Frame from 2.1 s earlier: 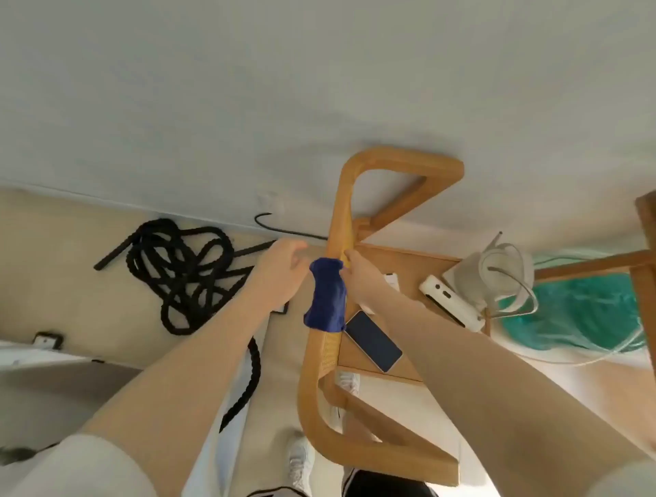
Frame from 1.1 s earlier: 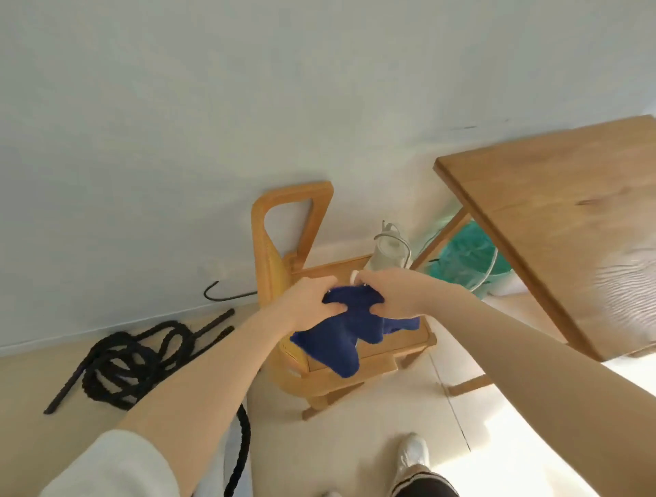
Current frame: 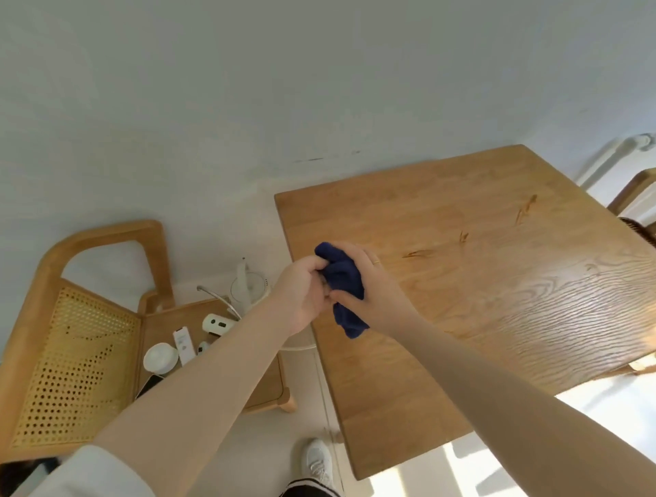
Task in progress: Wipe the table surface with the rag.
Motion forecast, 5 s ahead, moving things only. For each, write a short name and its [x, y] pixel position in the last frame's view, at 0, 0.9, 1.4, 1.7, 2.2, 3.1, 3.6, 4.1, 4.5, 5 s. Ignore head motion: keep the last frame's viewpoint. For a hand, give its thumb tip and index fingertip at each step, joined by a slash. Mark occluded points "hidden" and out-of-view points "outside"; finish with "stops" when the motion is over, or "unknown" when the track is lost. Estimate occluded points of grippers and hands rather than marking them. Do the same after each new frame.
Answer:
blue cloth rag: [344, 287] [311, 218] [309, 208] [307, 195] [328, 203] [327, 192] [361, 219] [368, 206] [368, 191] [393, 227]
left hand: [328, 262]/[346, 255] [323, 259]/[281, 234] [325, 258]/[289, 225] [327, 259]/[293, 222] [326, 261]/[293, 223] [334, 261]/[302, 235] [371, 250]/[310, 238] stops
right hand: [332, 290]/[328, 243] [310, 241]/[304, 229] [299, 226]/[282, 214] [289, 206]/[277, 196] [310, 212]/[297, 207] [308, 201]/[298, 196] [357, 230]/[335, 233] [354, 217]/[339, 214] [353, 198]/[340, 194] [381, 240]/[364, 235]

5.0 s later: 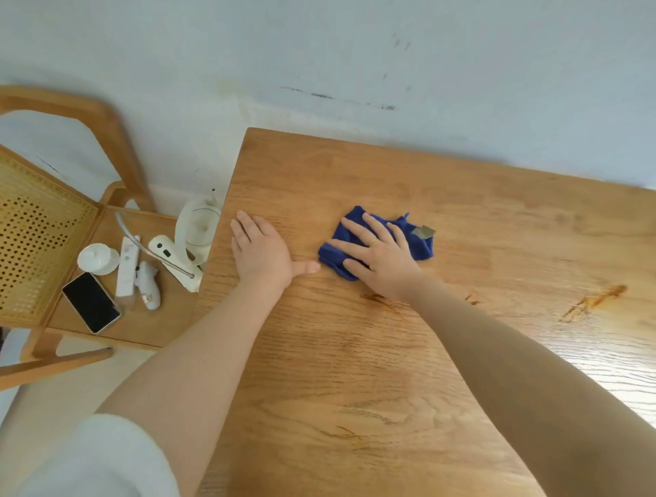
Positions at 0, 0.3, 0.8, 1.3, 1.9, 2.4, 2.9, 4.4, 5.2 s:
blue cloth rag: [375, 242] [398, 180] [417, 231] [436, 184] [450, 171] [454, 194] [462, 236] [529, 230] [529, 186]
left hand: [322, 264]/[252, 211] [321, 261]/[273, 203] [357, 254]/[350, 226] [403, 315]/[350, 232] [398, 318]/[348, 232] [402, 316]/[349, 231] [404, 315]/[350, 231] [507, 334]/[467, 246] [503, 335]/[463, 255]
right hand: [344, 257]/[328, 237] [370, 185]/[358, 172] [391, 248]/[369, 231] [405, 192]/[393, 176] [420, 175]/[408, 161] [426, 201]/[411, 186] [437, 254]/[413, 236] [505, 242]/[476, 225] [501, 193]/[485, 178]

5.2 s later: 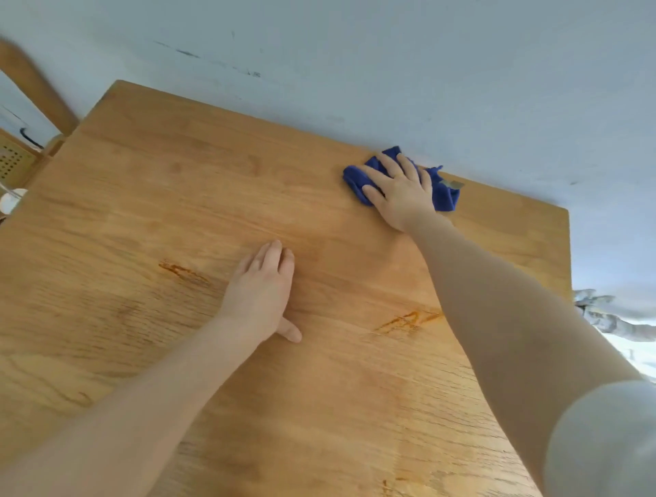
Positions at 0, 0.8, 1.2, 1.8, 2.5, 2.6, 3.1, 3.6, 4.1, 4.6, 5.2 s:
blue cloth rag: [401, 181] [430, 197] [441, 251] [467, 282] [485, 305] [491, 275] [487, 317] [493, 269] [514, 218] [533, 266] [550, 323]
left hand: [306, 335]/[289, 241] [351, 343]/[338, 246] [374, 364]/[363, 261] [373, 366]/[363, 263] [372, 366]/[361, 265] [369, 366]/[359, 263] [371, 365]/[362, 264] [371, 370]/[362, 265] [441, 370]/[424, 263] [470, 374]/[460, 271] [470, 378]/[458, 272]
right hand: [365, 184]/[358, 166] [391, 200]/[387, 178] [404, 262]/[388, 238] [429, 289]/[412, 268] [441, 307]/[426, 282] [450, 271]/[439, 251] [449, 324]/[435, 298] [451, 265]/[454, 237] [477, 211]/[473, 192] [496, 276]/[482, 249] [519, 337]/[490, 307]

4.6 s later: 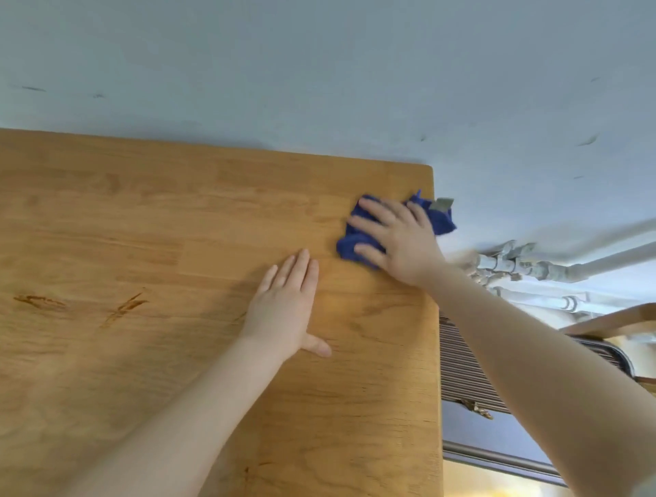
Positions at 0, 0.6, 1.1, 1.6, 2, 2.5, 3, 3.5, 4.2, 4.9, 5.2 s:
blue cloth rag: [395, 229] [409, 281] [383, 349] [372, 303] [344, 301] [317, 370] [298, 307] [284, 277] [262, 276] [249, 255] [211, 331]
left hand: [338, 347]/[316, 247] [337, 350]/[315, 249] [331, 354]/[280, 266] [268, 412]/[203, 324] [264, 408]/[197, 319] [260, 406]/[197, 320] [212, 410]/[188, 319] [178, 431]/[151, 323] [183, 420]/[154, 318] [181, 416]/[151, 317] [177, 424]/[155, 327]
right hand: [357, 245]/[352, 221] [375, 301]/[360, 277] [347, 380]/[331, 343] [333, 321]/[329, 292] [306, 324]/[302, 296] [282, 407]/[272, 378] [261, 322]/[257, 297] [242, 287]/[244, 265] [223, 282]/[226, 259] [209, 262]/[215, 242] [161, 367]/[179, 329]

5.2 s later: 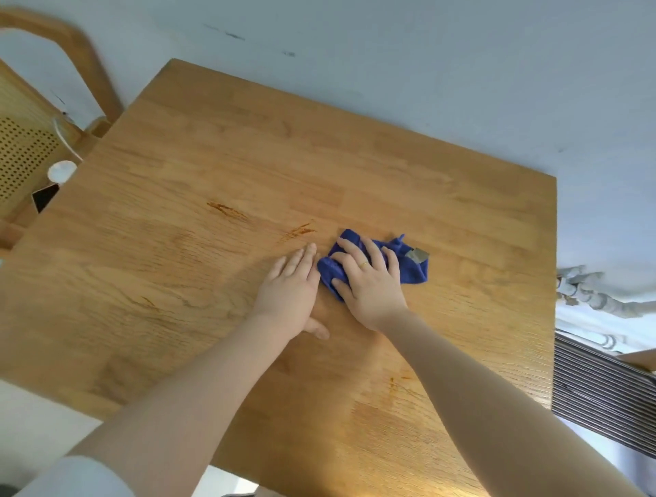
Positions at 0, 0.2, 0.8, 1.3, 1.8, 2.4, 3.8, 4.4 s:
blue cloth rag: [371, 263] [378, 233] [323, 262] [302, 261] [326, 211] [311, 187] [273, 173] [248, 166]
left hand: [333, 330]/[320, 251] [332, 329]/[311, 240] [244, 284]/[202, 205] [236, 287]/[193, 203] [238, 288]/[195, 205] [238, 284]/[193, 202] [204, 259]/[165, 191] [147, 212]/[126, 157]
right hand: [334, 279]/[333, 259] [344, 240]/[342, 215] [285, 276]/[284, 247] [263, 277]/[271, 250] [287, 210]/[300, 186] [271, 186]/[283, 166] [236, 178]/[243, 157] [208, 169]/[217, 150]

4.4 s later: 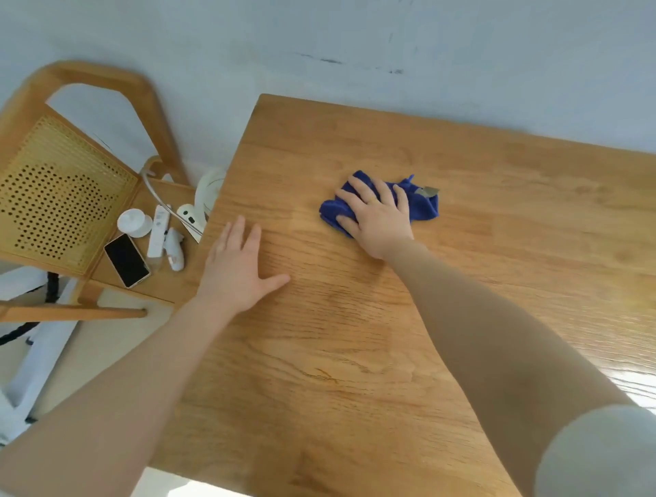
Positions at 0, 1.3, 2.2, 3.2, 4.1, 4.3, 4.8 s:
blue cloth rag: [378, 204] [310, 195] [258, 201] [257, 285] [213, 364] [207, 350] [209, 383]
left hand: [290, 272]/[255, 215] [265, 282]/[229, 213] [227, 299]/[193, 219] [164, 348]/[175, 304] [134, 384]/[154, 376] [119, 383]/[136, 379] [128, 389]/[161, 373]
right hand: [338, 214]/[337, 190] [274, 199]/[277, 178] [223, 212]/[224, 187] [224, 311]/[211, 280] [170, 402]/[154, 364] [157, 381]/[151, 346] [166, 415]/[169, 371]

